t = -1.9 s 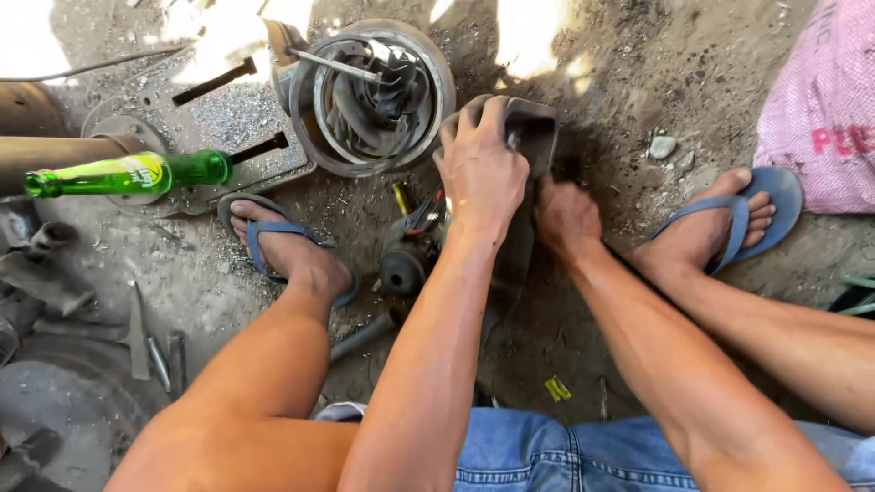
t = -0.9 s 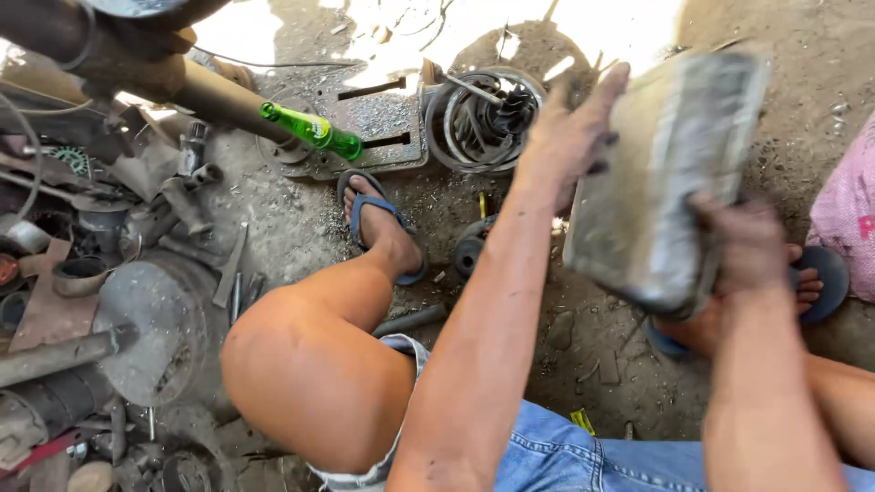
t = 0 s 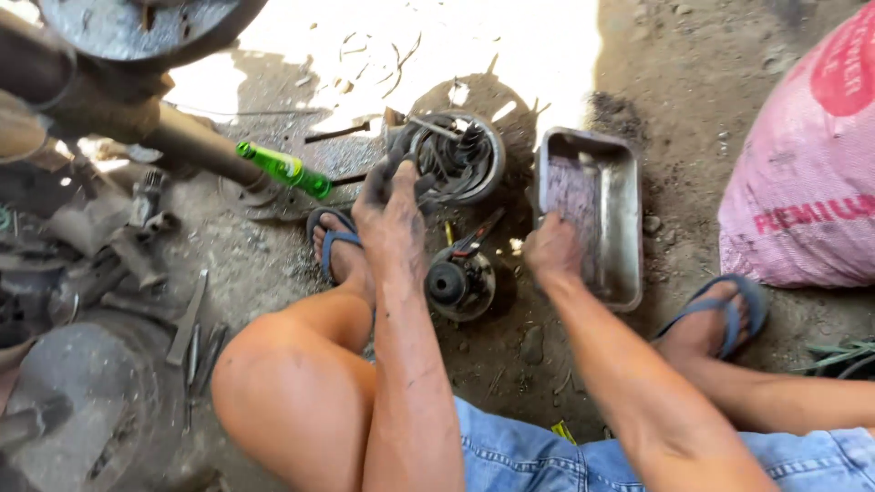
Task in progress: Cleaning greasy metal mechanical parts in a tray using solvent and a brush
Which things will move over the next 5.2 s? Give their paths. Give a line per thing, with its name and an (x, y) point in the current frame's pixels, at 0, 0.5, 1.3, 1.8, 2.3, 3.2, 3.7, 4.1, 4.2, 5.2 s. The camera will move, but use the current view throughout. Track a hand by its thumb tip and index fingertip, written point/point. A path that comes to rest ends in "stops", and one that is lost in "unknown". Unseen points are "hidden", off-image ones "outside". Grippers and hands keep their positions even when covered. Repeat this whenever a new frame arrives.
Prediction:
rectangular metal tray: (591, 219) (571, 215) stops
long thin metal file: hidden hidden (587, 266) (589, 242) stops
black and orange handled knife: (472, 241) (472, 241) (472, 241) (472, 241) (472, 241) (472, 241) (472, 241) (472, 241) (472, 241) (472, 202)
small greasy black metal part: hidden (458, 213) hidden hidden (425, 159) (250, 127) (232, 153) hidden hidden hidden
left hand: (409, 159)/(403, 154) (465, 216)/(465, 213) (487, 261)/(482, 264) (484, 264)/(481, 265) (450, 169)/(440, 179) (280, 111)/(278, 120) (207, 214)/(221, 222) (196, 241)/(226, 252) (185, 248)/(217, 259) (396, 230)/(408, 238)

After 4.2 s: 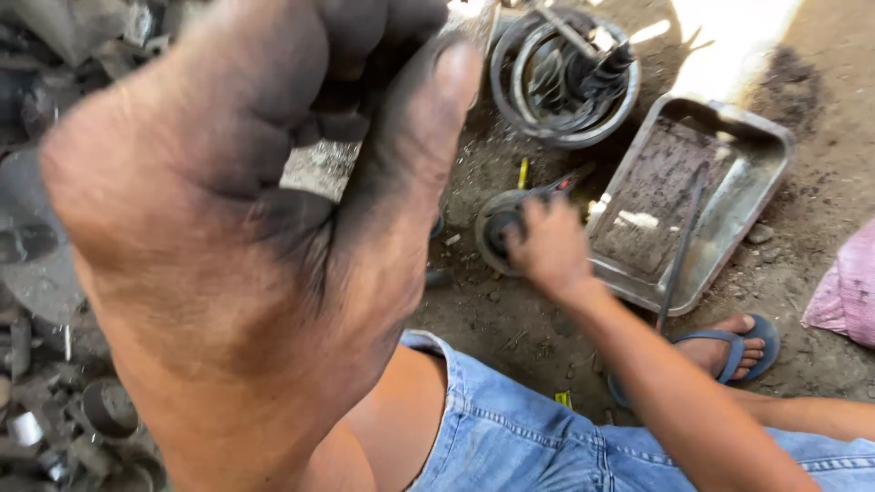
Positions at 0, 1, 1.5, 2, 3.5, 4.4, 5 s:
black and orange handled knife: (571, 179) (587, 165) (629, 178) (799, 185) (718, 150) stops
yellow wire brush: (522, 174) (522, 174) (522, 174) (522, 174) (522, 174) (681, 197) (798, 233)
left hand: (289, 216)/(333, 240) (484, 171)/(489, 182) (575, 219)/(569, 226) (545, 215)/(483, 213) (509, 260)/(445, 235) (518, 227)/(451, 221) (521, 225)/(452, 209)
right hand: (504, 231)/(523, 202) (572, 176)/(587, 155) (626, 154)/(633, 175) (825, 174)/(819, 183) (546, 208)/(553, 199) (686, 223)/(679, 189) (822, 240)/(809, 239)

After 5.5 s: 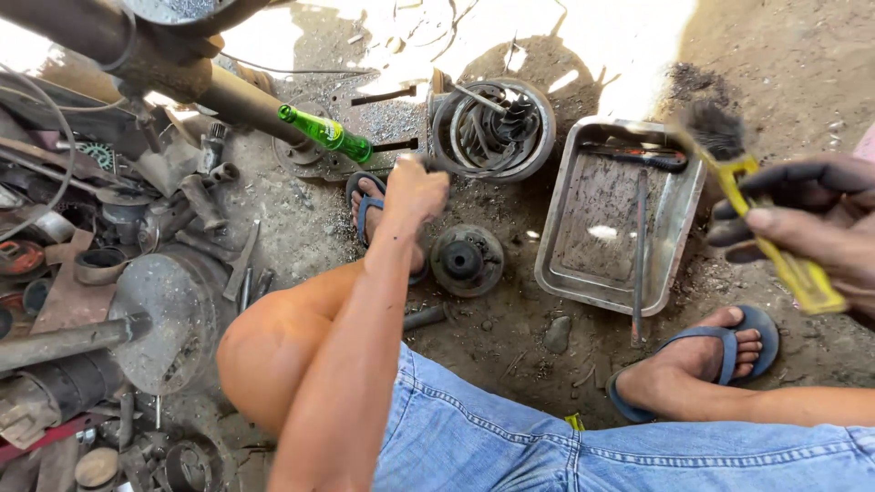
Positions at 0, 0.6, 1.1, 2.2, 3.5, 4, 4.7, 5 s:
yellow wire brush: (749, 202) (685, 166) (480, 162) (465, 215) (462, 197) (448, 181) (471, 159) (461, 191)
small greasy black metal part: (432, 164) (591, 205) (466, 200) (413, 217) (426, 222) (434, 217) (438, 206) (433, 208)
left hand: (444, 182)/(453, 179) (578, 209)/(580, 194) (462, 199)/(459, 194) (421, 218)/(414, 210) (426, 213)/(420, 206) (429, 208)/(434, 210) (438, 218)/(429, 196) (436, 220)/(420, 193)
right hand: (754, 219)/(763, 176) (683, 220)/(682, 209) (504, 202)/(496, 171) (488, 235)/(491, 212) (480, 228)/(476, 205) (464, 220)/(465, 193) (487, 203)/(490, 184) (475, 233)/(471, 205)

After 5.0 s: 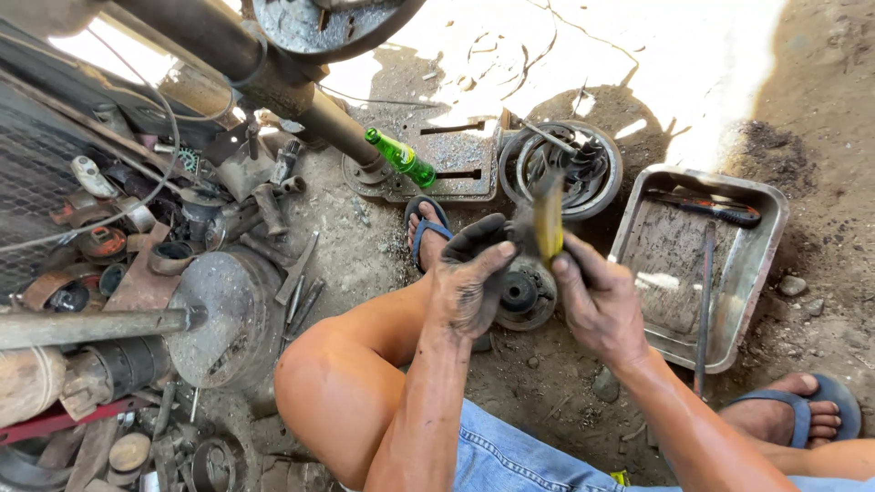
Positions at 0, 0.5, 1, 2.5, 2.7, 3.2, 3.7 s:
yellow wire brush: (548, 221) (556, 220) (548, 218) (568, 217) (541, 228) (553, 218) (615, 214)
small greasy black metal part: (514, 235) (508, 230) (513, 252) (510, 235) (506, 246) (514, 253) (538, 257)
left hand: (516, 247)/(501, 220) (513, 250)/(497, 223) (531, 263)/(511, 222) (521, 249)/(500, 216) (517, 258)/(498, 224) (524, 260)/(515, 224) (539, 270)/(524, 229)
right hand: (557, 263)/(553, 235) (565, 263)/(564, 237) (553, 259)/(554, 231) (573, 261)/(573, 233) (554, 267)/(555, 240) (560, 257)/(557, 231) (554, 245)/(571, 246)

